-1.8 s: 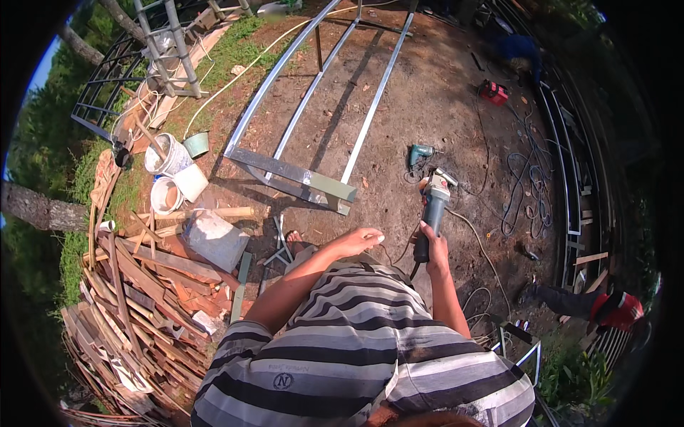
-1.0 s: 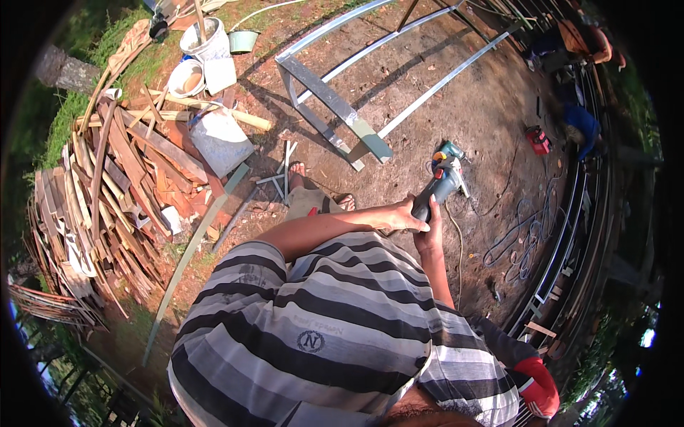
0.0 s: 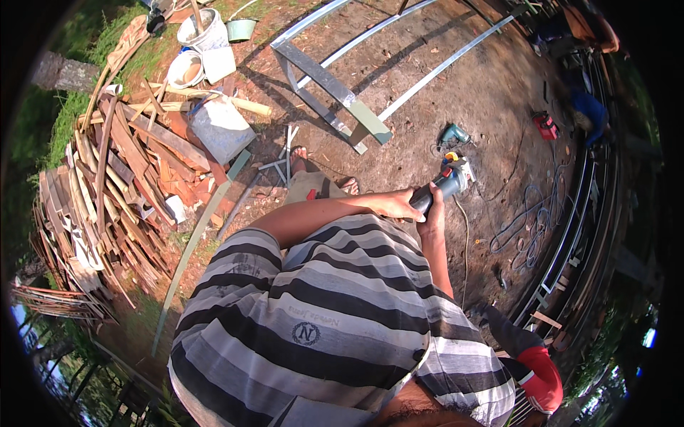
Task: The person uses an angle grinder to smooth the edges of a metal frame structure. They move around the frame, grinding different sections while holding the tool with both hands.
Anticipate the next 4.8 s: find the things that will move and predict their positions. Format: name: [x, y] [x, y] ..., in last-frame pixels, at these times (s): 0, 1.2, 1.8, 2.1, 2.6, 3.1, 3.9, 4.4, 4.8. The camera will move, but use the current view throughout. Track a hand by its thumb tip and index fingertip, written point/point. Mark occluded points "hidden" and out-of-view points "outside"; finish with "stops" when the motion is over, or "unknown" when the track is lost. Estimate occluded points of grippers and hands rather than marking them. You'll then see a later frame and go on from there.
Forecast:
corded angle grinder: [444, 186] [306, 52] [307, 49] [308, 40] [304, 55] [294, 57] [289, 55] [309, 65] [307, 48]
left hand: [423, 221]/[422, 196] [326, 82]/[313, 90] [328, 74]/[312, 84] [330, 69]/[316, 79] [318, 72]/[306, 77] [307, 73]/[295, 77] [300, 77]/[287, 78] [322, 91]/[306, 85] [281, 167]/[277, 166]
right hand: [432, 184]/[424, 187] [299, 58]/[309, 37] [301, 53]/[308, 32] [301, 43]/[310, 27] [294, 72]/[301, 74] [286, 73]/[295, 72] [278, 70]/[285, 72] [303, 82]/[306, 83] [306, 59]/[310, 59]

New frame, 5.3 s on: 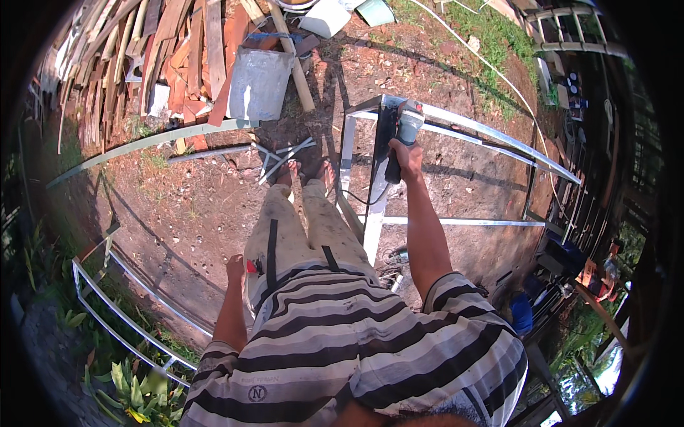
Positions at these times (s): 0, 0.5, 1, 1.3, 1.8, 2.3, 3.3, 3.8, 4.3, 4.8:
corded angle grinder: [405, 136] [399, 132] [398, 126] [402, 123] [410, 105] [405, 93] [410, 92] [404, 83] [399, 90] [393, 86]
left hand: [240, 256]/[242, 254] [245, 257]/[247, 255] [242, 250]/[245, 250] [228, 217]/[229, 216] [268, 221]/[251, 209] [277, 218]/[261, 211] [284, 220]/[267, 215] stops
right hand: [391, 145]/[395, 145] [389, 142]/[393, 142] [388, 137]/[397, 138] [392, 135]/[401, 137] [410, 121]/[421, 120] [406, 111]/[425, 104] [415, 108]/[427, 103] [408, 101]/[424, 94] [404, 106]/[418, 100] [398, 100]/[409, 95]

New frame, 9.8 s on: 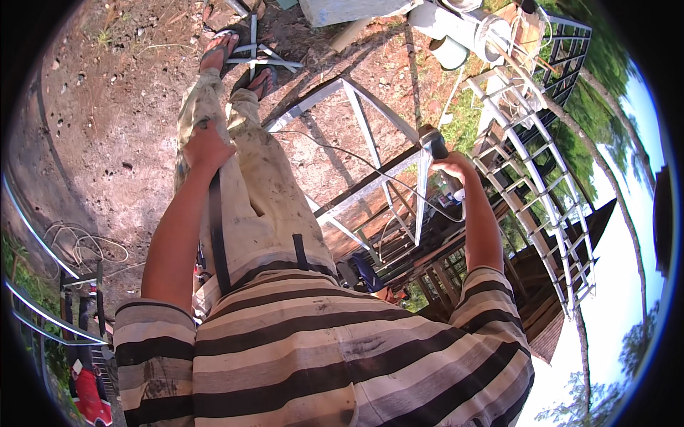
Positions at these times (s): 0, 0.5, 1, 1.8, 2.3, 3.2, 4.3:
corded angle grinder: [438, 148] [440, 149] [438, 149] [423, 164] [406, 169] [410, 169] [405, 186]
left hand: [231, 150]/[210, 122] [234, 150]/[213, 123] [236, 150]/[214, 122] [153, 170]/[142, 162] [135, 223]/[124, 209] [139, 208]/[128, 191] [347, 172]/[348, 144]
right hand: [432, 167]/[439, 169] [436, 168]/[442, 171] [435, 167]/[442, 169] [412, 169]/[411, 173] [396, 171]/[391, 170] [401, 171]/[394, 171] [399, 183]/[391, 180]

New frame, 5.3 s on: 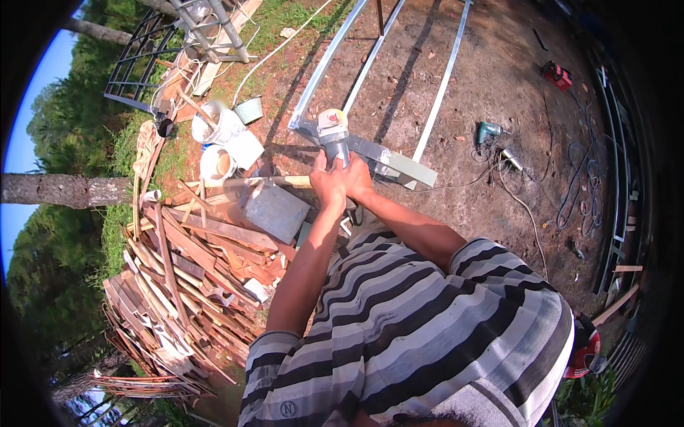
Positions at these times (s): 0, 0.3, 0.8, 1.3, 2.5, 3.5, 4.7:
corded angle grinder: [337, 147] [419, 155] [548, 244] [596, 277] [604, 234] [603, 194] [594, 179]
left hand: [341, 157]/[330, 149] [299, 253]/[305, 246] [315, 314]/[320, 312] [353, 257]/[354, 257] [402, 165]/[380, 158] [404, 169]/[381, 159] [414, 178]/[387, 174]
right hand: [335, 160]/[348, 158] [396, 169]/[401, 168] [532, 241]/[533, 241] [587, 271]/[585, 272] [593, 235]/[595, 244] [592, 195]/[590, 203] [582, 181]/[581, 188]

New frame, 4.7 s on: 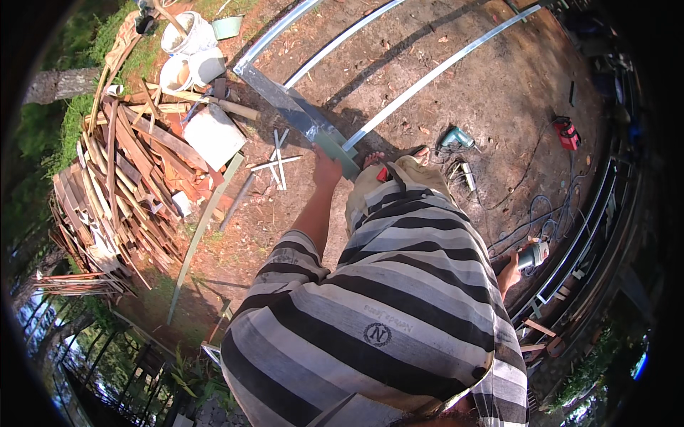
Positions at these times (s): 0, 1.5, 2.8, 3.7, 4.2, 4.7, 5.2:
corded angle grinder: [526, 258] [567, 191] [500, 137] [380, 110] [363, 118] [357, 119] [353, 121]
left hand: [338, 160]/[313, 145] [484, 172]/[488, 148] [472, 183]/[470, 149] [392, 110]/[388, 122] [378, 123]/[374, 130] [373, 120]/[370, 127] [368, 121]/[366, 125]
right hand: [512, 252]/[507, 256] [544, 198]/[563, 199] [488, 168]/[495, 144] [426, 231]/[425, 232] [420, 227]/[420, 224] stops

